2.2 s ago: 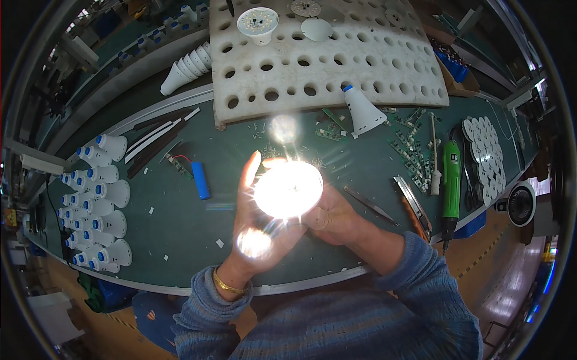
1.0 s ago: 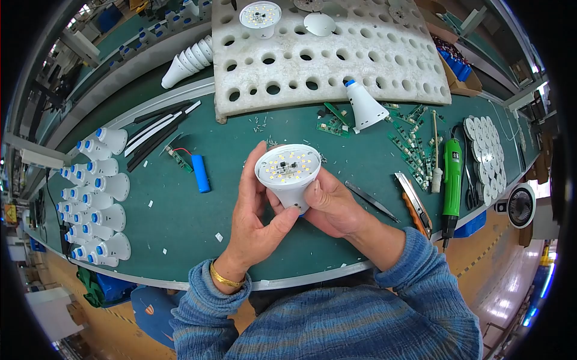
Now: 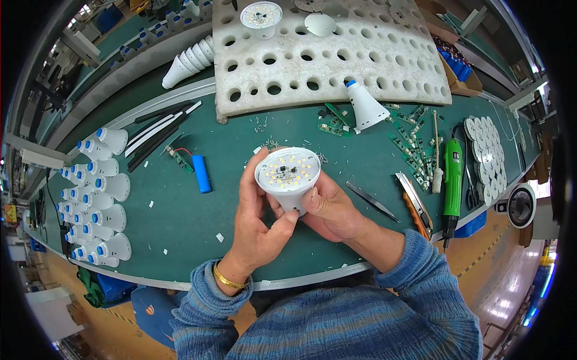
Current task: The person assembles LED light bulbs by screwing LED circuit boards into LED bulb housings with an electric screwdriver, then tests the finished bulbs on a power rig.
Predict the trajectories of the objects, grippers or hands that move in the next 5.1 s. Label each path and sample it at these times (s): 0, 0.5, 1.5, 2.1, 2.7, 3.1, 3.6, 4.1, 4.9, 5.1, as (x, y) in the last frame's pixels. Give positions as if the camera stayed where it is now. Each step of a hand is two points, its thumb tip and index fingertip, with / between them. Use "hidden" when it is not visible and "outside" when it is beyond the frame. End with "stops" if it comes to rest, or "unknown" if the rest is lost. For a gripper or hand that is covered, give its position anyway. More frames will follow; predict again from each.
white LED bulb with exposed circuit board: (288, 180) (289, 180) (269, 175) (272, 173) (271, 174) (275, 176) (273, 174) stops
left hand: (292, 213)/(262, 151) (295, 214)/(261, 149) (256, 183)/(252, 145) (270, 191)/(250, 146) (267, 197)/(248, 147) (274, 200)/(254, 148) (272, 196)/(255, 151) (274, 199)/(252, 150) (272, 196)/(254, 150) (272, 196)/(249, 144)
right hand: (318, 193)/(277, 159) (319, 194)/(277, 156) (279, 197)/(270, 160) (281, 203)/(278, 160) (284, 205)/(279, 160) (289, 208)/(284, 161) (290, 207)/(280, 159) (289, 206)/(280, 156) (290, 209)/(281, 162) (281, 210)/(274, 159)

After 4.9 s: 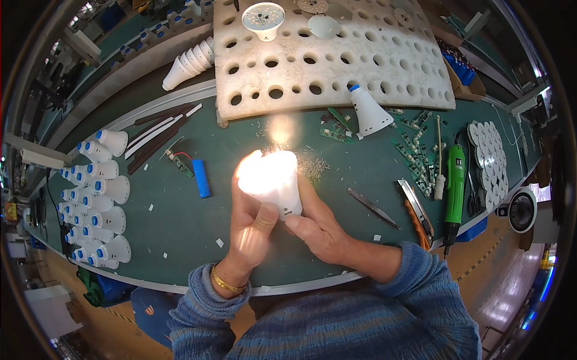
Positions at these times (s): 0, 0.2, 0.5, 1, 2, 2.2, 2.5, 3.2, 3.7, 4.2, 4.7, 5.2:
left hand: (273, 206)/(255, 157) (273, 206)/(250, 150) (274, 212)/(250, 147) (276, 211)/(254, 152) (277, 206)/(259, 153) (279, 205)/(261, 155) (283, 205)/(265, 157) (270, 200)/(260, 152) (265, 198)/(255, 150) (271, 201)/(255, 153) (260, 195)/(256, 151) (265, 195)/(258, 152)
right hand: (291, 218)/(283, 169) (282, 219)/(275, 167) (279, 218)/(271, 171) (280, 220)/(277, 159) (281, 212)/(277, 160) (280, 208)/(275, 170) (285, 214)/(282, 153) (283, 211)/(278, 155) (283, 211)/(278, 159) (285, 210)/(278, 158) stops

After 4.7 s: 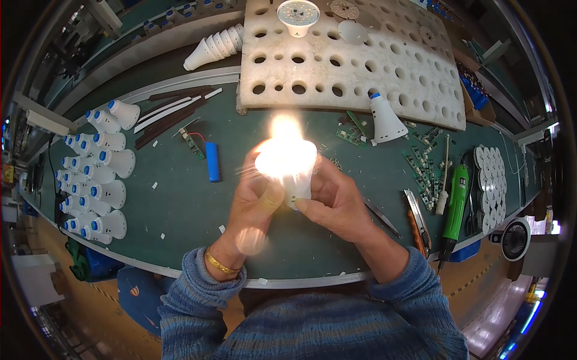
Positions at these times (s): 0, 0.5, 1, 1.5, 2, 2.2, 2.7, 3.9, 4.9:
white LED bulb with exposed circuit board: (289, 169) (290, 171) (292, 170) (291, 170) (291, 170) (288, 170) (294, 172) (295, 173) (307, 181)
left hand: (280, 183)/(278, 141) (285, 184)/(280, 142) (286, 184)/(281, 143) (285, 183)/(279, 141) (287, 187)/(278, 143) (278, 184)/(276, 142) (293, 194)/(278, 142) (291, 191)/(282, 140) (304, 201)/(289, 144)
right hand: (296, 200)/(296, 152) (298, 200)/(298, 153) (302, 201)/(297, 159) (298, 200)/(295, 155) (296, 205)/(297, 159) (295, 206)/(296, 155) (296, 208)/(294, 161) (301, 201)/(303, 161) (323, 161)/(300, 160)

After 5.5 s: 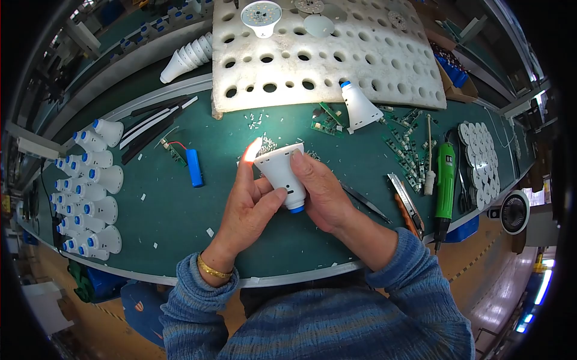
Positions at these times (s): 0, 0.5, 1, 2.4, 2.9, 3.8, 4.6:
left hand: (281, 190)/(260, 142) (280, 191)/(261, 143) (282, 186)/(261, 143) (272, 200)/(266, 147) (275, 196)/(270, 148) (275, 199)/(269, 150) (288, 199)/(264, 141)
right hand: (298, 151)/(273, 158) (301, 148)/(272, 158) (302, 149)/(272, 158) (283, 188)/(281, 142) unknown

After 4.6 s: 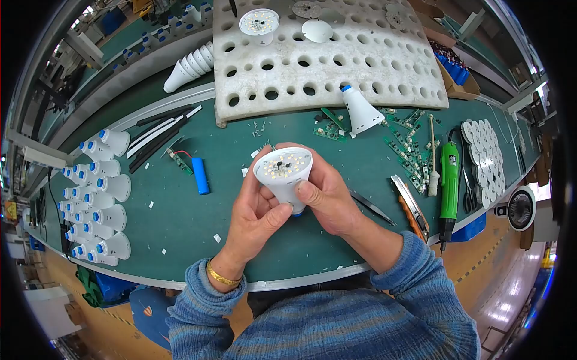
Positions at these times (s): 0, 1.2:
left hand: (290, 205)/(266, 148) (299, 215)/(275, 160)
right hand: (302, 184)/(281, 148) (284, 195)/(278, 154)

